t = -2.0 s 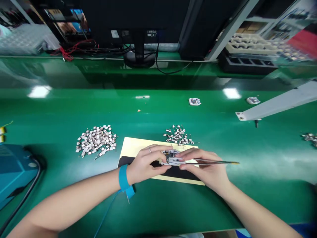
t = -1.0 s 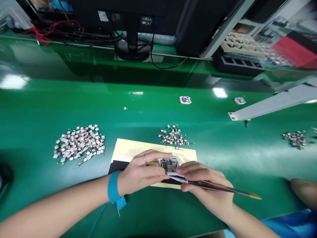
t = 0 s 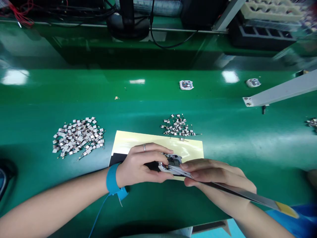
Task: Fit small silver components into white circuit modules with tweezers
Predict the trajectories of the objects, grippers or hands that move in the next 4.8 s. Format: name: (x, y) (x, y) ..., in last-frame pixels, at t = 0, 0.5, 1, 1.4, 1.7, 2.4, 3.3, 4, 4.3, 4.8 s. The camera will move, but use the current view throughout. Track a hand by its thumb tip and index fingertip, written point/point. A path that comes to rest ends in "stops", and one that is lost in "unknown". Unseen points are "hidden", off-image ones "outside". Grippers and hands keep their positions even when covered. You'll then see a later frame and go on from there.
metal tweezers with yellow end: (228, 190) (226, 189) (225, 188) (227, 189) (226, 191) (219, 190) (241, 180) (245, 169) (259, 182) (232, 169)
white circuit module: (171, 163) (171, 163) (172, 164) (173, 165) (174, 165) (171, 160) (124, 76) (103, 70) stops
white circuit module: (186, 85) (186, 85) (186, 85) (186, 85) (186, 85) (186, 85) (186, 85) (174, 78) hidden (183, 155)
left hand: (172, 178)/(168, 167) (174, 178)/(170, 166) (175, 180)/(172, 167) (173, 182)/(174, 164) (174, 180)/(175, 163) (174, 176)/(171, 164) (120, 83)/(114, 85) (165, 82)/(164, 76) (177, 129)/(178, 100) (175, 162)/(183, 145)
right hand: (189, 184)/(193, 180) (192, 182)/(191, 178) (194, 184)/(193, 180) (193, 184)/(194, 179) (196, 185)/(195, 182) (188, 181)/(187, 180) (206, 183)/(209, 181) (206, 163)/(207, 162) (208, 166)/(220, 168) (190, 166)/(196, 161)

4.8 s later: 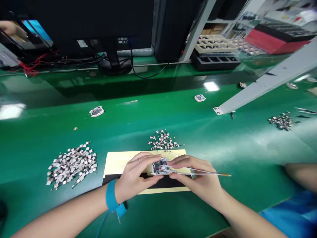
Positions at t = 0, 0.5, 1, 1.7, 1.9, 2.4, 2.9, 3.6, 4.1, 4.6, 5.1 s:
metal tweezers with yellow end: (201, 173) (200, 185) (200, 186) (199, 184) (198, 185) (198, 186) (201, 187) (203, 193) (241, 171) (231, 160) (210, 151)
white circuit module: (161, 167) (160, 166) (160, 167) (159, 168) (159, 168) (160, 169) (160, 170) (160, 173) (157, 168) hidden (134, 211)
left hand: (161, 175)/(163, 158) (162, 178)/(157, 176) (161, 179)/(157, 179) (163, 181)/(157, 174) (164, 182)/(157, 175) (163, 181)/(158, 174) (164, 184)/(157, 174) (163, 186)/(161, 169) (156, 177)/(154, 175) unknown
right hand: (172, 176)/(173, 170) (171, 182)/(171, 176) (172, 188)/(174, 179) (173, 186)/(174, 183) (173, 186)/(174, 183) (173, 184)/(171, 182) (175, 187)/(173, 185) (175, 188)/(171, 188) (202, 164)/(212, 164) (206, 153)/(206, 149) (189, 156)/(188, 149)

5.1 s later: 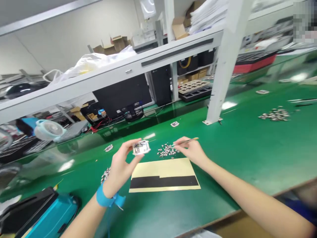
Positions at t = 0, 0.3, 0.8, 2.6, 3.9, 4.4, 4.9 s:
metal tweezers with yellow end: (186, 141) (170, 167) (173, 166) (175, 160) (182, 152) stops
white circuit module: (141, 147) (136, 134) (115, 143) stops
white circuit module: (175, 124) (175, 124) (175, 124) (169, 161) (168, 161) (167, 160) (165, 160)
left hand: (141, 154)/(139, 142) (138, 135)/(137, 132) (162, 125)/(161, 122) (168, 163)/(167, 161) (170, 167)/(165, 168) (169, 165)/(166, 167) (170, 167)/(165, 162)
right hand: (175, 146)/(176, 145) (168, 177)/(167, 170) (181, 187)/(170, 177) (173, 165)/(168, 159) (173, 162)/(170, 154) stops

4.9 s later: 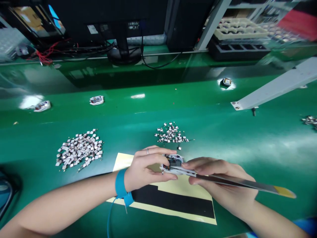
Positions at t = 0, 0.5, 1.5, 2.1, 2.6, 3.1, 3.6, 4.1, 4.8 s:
metal tweezers with yellow end: (225, 182) (228, 190) (231, 189) (234, 175) (168, 192) (180, 181) (190, 180) (173, 184) (176, 187)
white circuit module: (172, 163) (174, 165) (174, 165) (174, 161) (130, 97) (118, 105) stops
yellow sheet with black adhesive pads: (162, 188) (162, 188) (162, 188) (162, 188) (162, 188) (162, 188) (162, 188) (162, 188) (163, 176)
small silver component: hidden hidden hidden hidden hidden hidden hidden (169, 155) (170, 146)
left hand: (180, 182)/(171, 170) (180, 181)/(172, 168) (179, 182)/(176, 158) (179, 175)/(173, 163) (137, 103)/(133, 99) (99, 139)/(103, 136) (94, 137)/(95, 138) (174, 146)/(171, 150) (170, 147)/(168, 143)
right hand: (191, 183)/(198, 175) (190, 184)/(195, 181) (193, 182)/(197, 181) (199, 177)/(209, 173) (170, 208)/(165, 201) (180, 198)/(178, 190) (192, 197)/(191, 188) (177, 185)/(175, 187) (176, 173)/(168, 169)

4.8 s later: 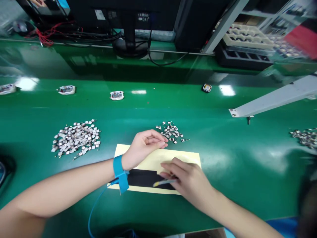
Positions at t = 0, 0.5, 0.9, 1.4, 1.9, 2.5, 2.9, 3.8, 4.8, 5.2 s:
metal tweezers with yellow end: (167, 181) (153, 188) (159, 178) (185, 148) (181, 146) (189, 141) (183, 143) (160, 170) (149, 185) (192, 148)
small silver component: (166, 143) (164, 141) (164, 140) (167, 151) (168, 152) (169, 154) (167, 148) (166, 147) (166, 147) hidden
small silver component: hidden hidden hidden hidden hidden hidden hidden hidden (160, 145) (164, 150)
left hand: (166, 144)/(165, 140) (167, 144)/(172, 137) (165, 145)/(170, 139) (167, 153)/(173, 152) (167, 155)/(168, 149) (168, 159)/(169, 155) (130, 139)/(135, 135) (79, 157)/(82, 152) (160, 146)/(162, 142) (162, 155)/(162, 148)
right hand: (169, 169)/(162, 165) (162, 174)/(157, 172) (164, 176)/(160, 176) (172, 154)/(174, 157) (170, 154)/(171, 157) (170, 156)/(179, 156) (171, 150)/(175, 146) (156, 178)/(157, 168) (165, 177)/(159, 177) (170, 155)/(177, 153)

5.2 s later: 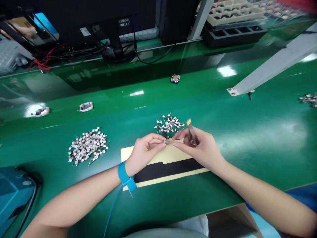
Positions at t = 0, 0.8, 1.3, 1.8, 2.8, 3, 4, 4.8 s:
metal tweezers with yellow end: (192, 134) (191, 132) (183, 140) (180, 141) (188, 132) (183, 137) (169, 161) (166, 170)
small silver component: (167, 141) (169, 150) (165, 148) (165, 148) hidden hidden hidden hidden
left hand: (166, 146)/(165, 140) (171, 154)/(169, 150) (166, 150)/(165, 149) (166, 150)/(164, 150) (159, 148)/(163, 143) (114, 131)/(119, 128) (153, 140)/(151, 136) (167, 148)/(165, 146)
right hand: (173, 144)/(180, 142) (172, 143)/(187, 144) (169, 150)/(172, 152) (167, 151)/(170, 153) (172, 145)/(179, 143) (173, 146)/(178, 145) (167, 162)/(167, 160) (171, 167)/(168, 167)

